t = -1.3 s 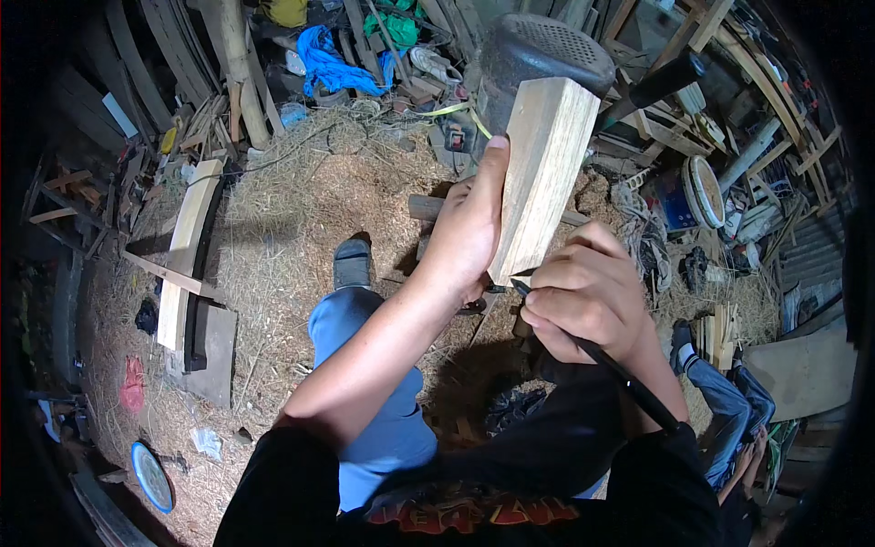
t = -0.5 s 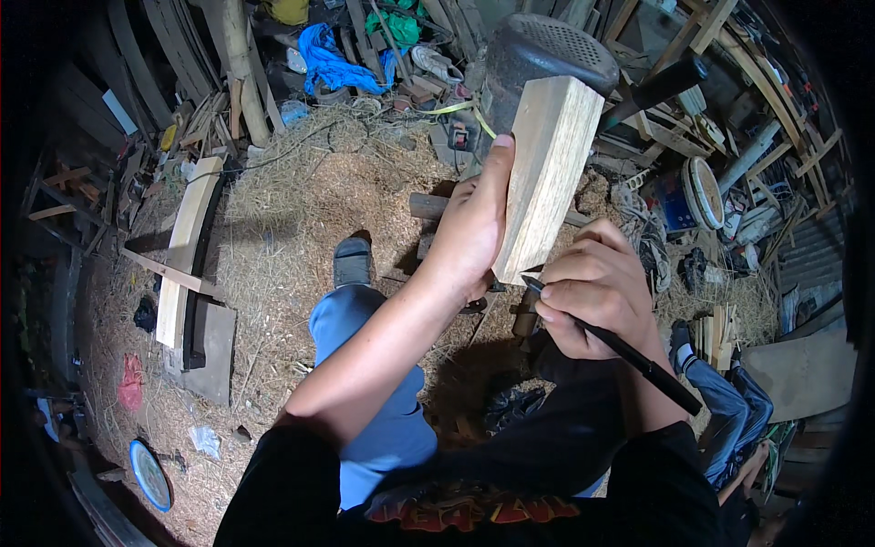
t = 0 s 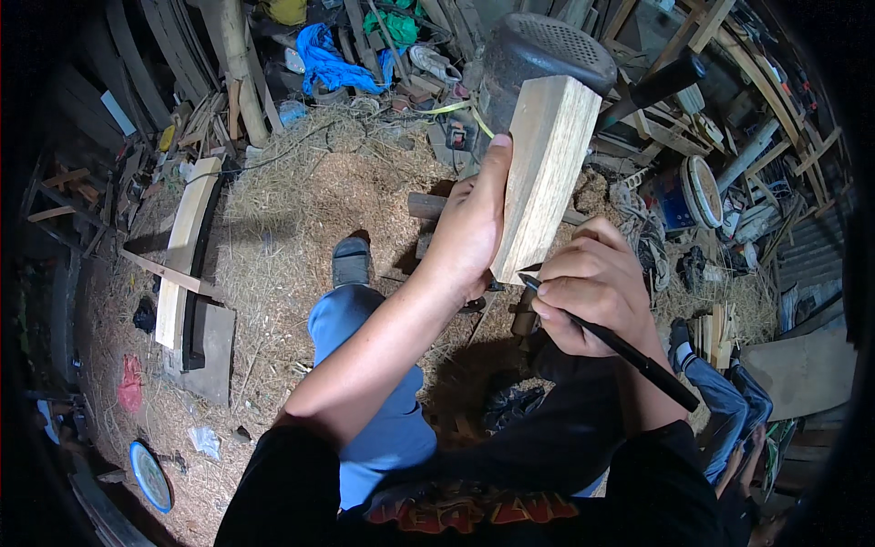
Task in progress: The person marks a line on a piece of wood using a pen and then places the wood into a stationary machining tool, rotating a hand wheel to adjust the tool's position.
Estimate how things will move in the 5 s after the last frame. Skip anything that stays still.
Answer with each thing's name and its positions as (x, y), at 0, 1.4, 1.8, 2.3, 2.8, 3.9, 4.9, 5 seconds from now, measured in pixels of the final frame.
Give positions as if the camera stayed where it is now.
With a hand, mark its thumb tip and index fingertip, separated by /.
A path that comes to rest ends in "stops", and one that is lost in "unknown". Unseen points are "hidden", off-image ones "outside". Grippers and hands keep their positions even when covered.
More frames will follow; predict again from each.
black pen: (608, 339) (613, 332) (617, 324) (612, 333) (624, 312) (670, 192) (670, 167) (661, 198)
right hand: (525, 300)/(546, 295) (533, 299)/(554, 286) (537, 290)/(558, 276) (535, 291)/(551, 281) (540, 277)/(556, 262) (562, 169)/(583, 157) (577, 133)/(593, 126) (573, 153)/(588, 147)

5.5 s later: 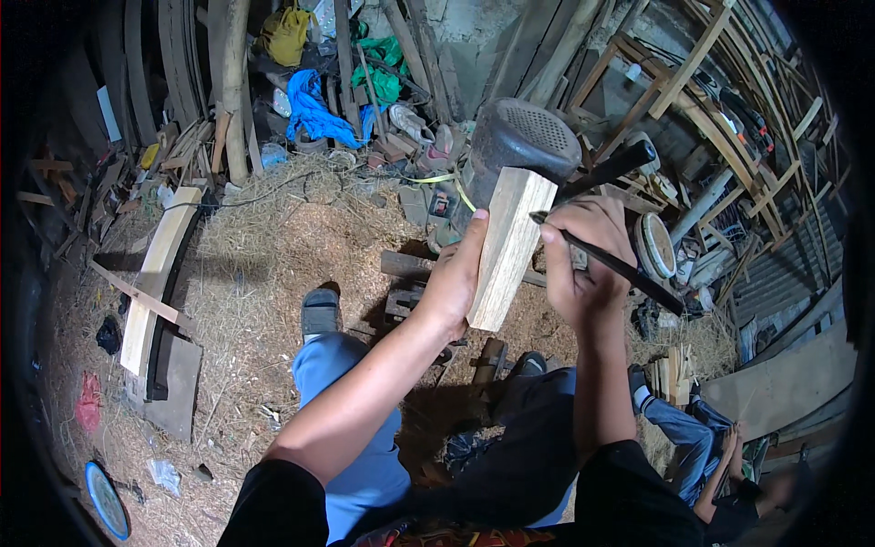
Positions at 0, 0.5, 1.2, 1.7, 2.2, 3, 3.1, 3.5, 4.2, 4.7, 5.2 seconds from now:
black pen: (608, 260) (616, 254) (625, 255) (621, 244) (598, 296) (585, 331) (572, 355) (588, 329) (606, 350) (582, 357) (598, 315)
right hand: (548, 221)/(554, 220) (553, 218)/(562, 216) (556, 220)/(569, 217) (556, 212)/(566, 210) (534, 258)/(544, 256) (521, 294)/(532, 289) (510, 320)/(520, 311) (519, 309)/(527, 297) (535, 325)/(547, 317) (516, 335)/(527, 328) (534, 292)/(544, 287)

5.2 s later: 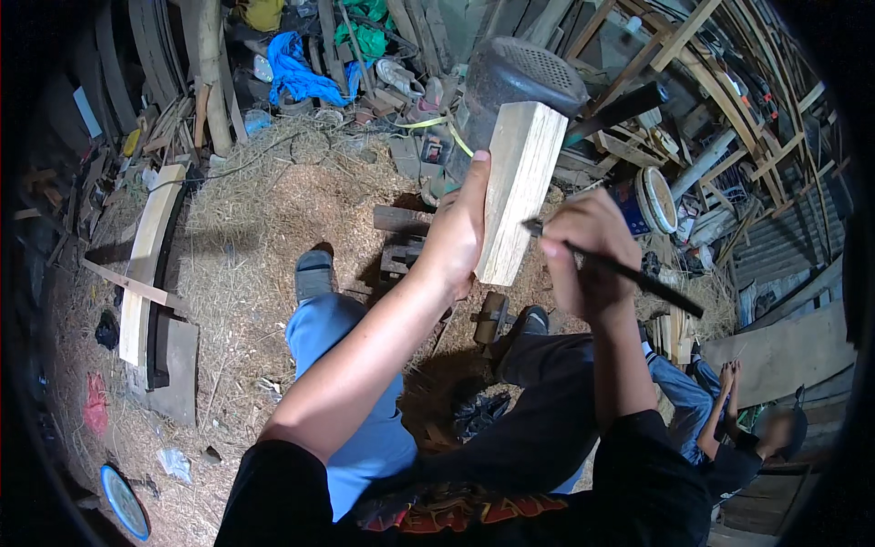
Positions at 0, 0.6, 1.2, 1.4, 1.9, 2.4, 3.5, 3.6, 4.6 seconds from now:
black pen: (615, 267) (610, 300) (610, 279) (620, 262) (592, 321) (641, 223) (649, 205) stops
right hand: (542, 239)/(554, 234) (539, 269)/(551, 263) (532, 254)/(546, 249) (535, 237)/(549, 233) (526, 275)/(546, 264) (554, 184)/(574, 174) (572, 166)/(590, 157) stops

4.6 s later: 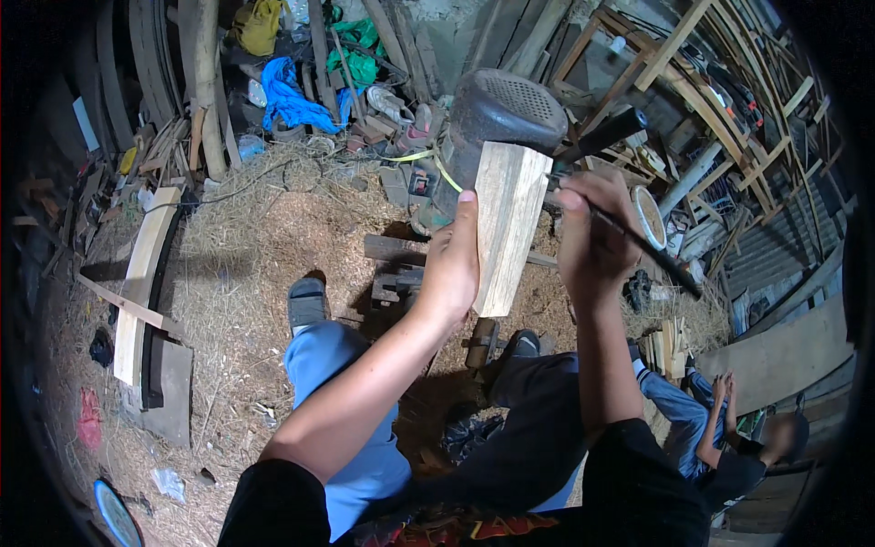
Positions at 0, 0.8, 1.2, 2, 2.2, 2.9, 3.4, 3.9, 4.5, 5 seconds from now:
short pale wooden block: (507, 226) (504, 225) (495, 225) (481, 226) (485, 225) (477, 223) (480, 223) (473, 221) stops
black pen: (628, 232) (599, 303) (583, 325) (573, 307) (559, 342) (547, 348) (560, 325) (550, 313) (524, 347) (546, 330)
left hand: (461, 195)/(510, 215) (462, 194)/(505, 212) (460, 195)/(498, 206) (449, 197)/(489, 212) (453, 195)/(491, 215) (447, 191)/(489, 220) (447, 191)/(489, 219) (445, 188)/(488, 209) (440, 190)/(480, 209) (436, 187)/(476, 207)
right hand: (553, 197)/(567, 194) (524, 265)/(538, 259) (508, 286)/(526, 279) (501, 280)/(520, 271) (495, 304)/(510, 294) (483, 312)/(504, 301) (485, 300)/(509, 288) (481, 294)/(501, 283) (470, 317)/(491, 303) (474, 302)/(492, 285)

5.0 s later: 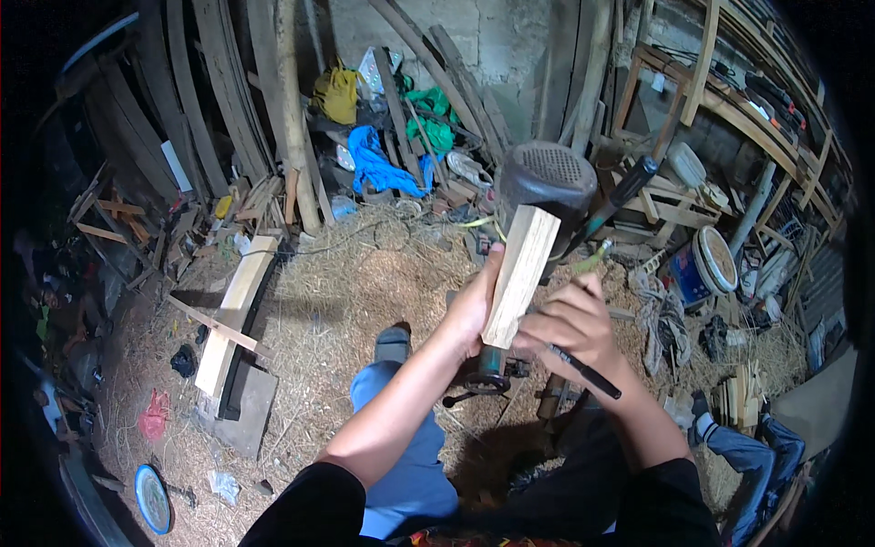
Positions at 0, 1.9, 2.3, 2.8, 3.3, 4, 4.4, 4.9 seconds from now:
black pen: (574, 364) (586, 340) (580, 342) (588, 338) (597, 320) (564, 360) (549, 372) (544, 368)
left hand: (493, 247)/(531, 263) (497, 256)/(513, 256) stops
right hand: (516, 340)/(527, 325) (524, 327)/(542, 313) (523, 324)/(539, 314) (535, 313)/(549, 304) (532, 308)/(546, 302) (504, 346)/(517, 329) (487, 361)/(501, 340) (485, 355)/(497, 338)

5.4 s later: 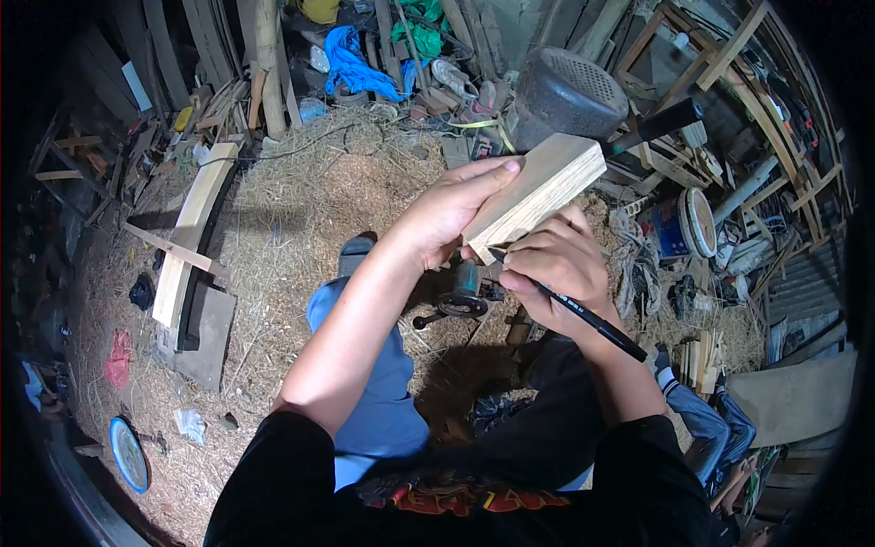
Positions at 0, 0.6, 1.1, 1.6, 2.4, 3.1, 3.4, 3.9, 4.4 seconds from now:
black pen: (568, 305) (572, 307) (571, 307) (576, 306) (662, 220) (659, 217) (656, 219) stops

